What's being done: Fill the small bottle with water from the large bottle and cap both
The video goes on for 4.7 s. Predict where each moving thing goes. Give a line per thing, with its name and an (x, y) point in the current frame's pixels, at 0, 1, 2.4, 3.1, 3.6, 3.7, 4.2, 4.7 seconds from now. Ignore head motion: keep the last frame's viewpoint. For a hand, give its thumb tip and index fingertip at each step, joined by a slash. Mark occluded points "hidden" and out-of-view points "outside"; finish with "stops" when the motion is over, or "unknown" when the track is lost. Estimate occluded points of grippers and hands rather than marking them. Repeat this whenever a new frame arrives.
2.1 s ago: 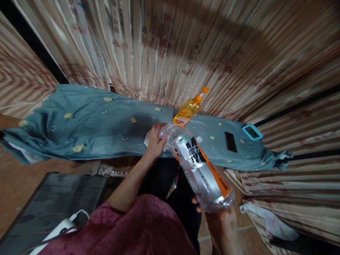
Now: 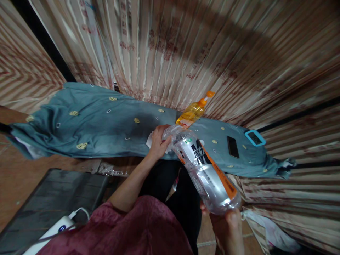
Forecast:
right hand: (226, 208)/(214, 195) (226, 207)/(214, 194) (222, 206)/(213, 182) (226, 202)/(214, 180) unknown

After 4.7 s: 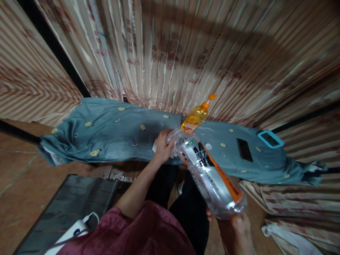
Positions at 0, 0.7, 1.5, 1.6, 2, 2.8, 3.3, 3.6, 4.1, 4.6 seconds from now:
right hand: (233, 211)/(219, 193) (229, 210)/(221, 197) (231, 211)/(222, 195) (232, 212)/(222, 195) (231, 210)/(223, 190) (232, 210)/(224, 198) (232, 210)/(224, 195) (228, 208)/(225, 189) (228, 211)/(222, 192) (225, 212)/(215, 196)

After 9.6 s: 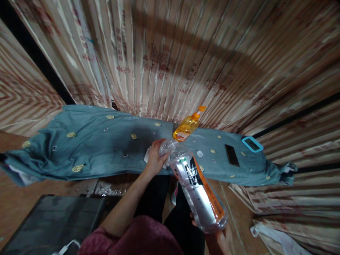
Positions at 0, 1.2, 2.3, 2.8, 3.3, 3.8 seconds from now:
right hand: (213, 228)/(209, 206) (217, 227)/(215, 202) (216, 227)/(209, 204) (221, 229)/(210, 205) (220, 227)/(209, 208) (215, 229)/(213, 211)

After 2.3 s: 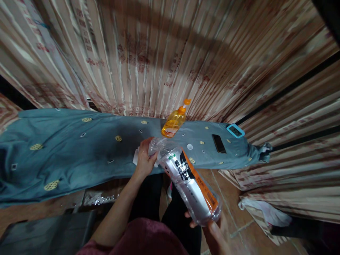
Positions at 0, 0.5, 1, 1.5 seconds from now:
right hand: (210, 220)/(201, 197) (214, 220)/(203, 197) (214, 219)/(202, 201) (209, 222)/(206, 203)

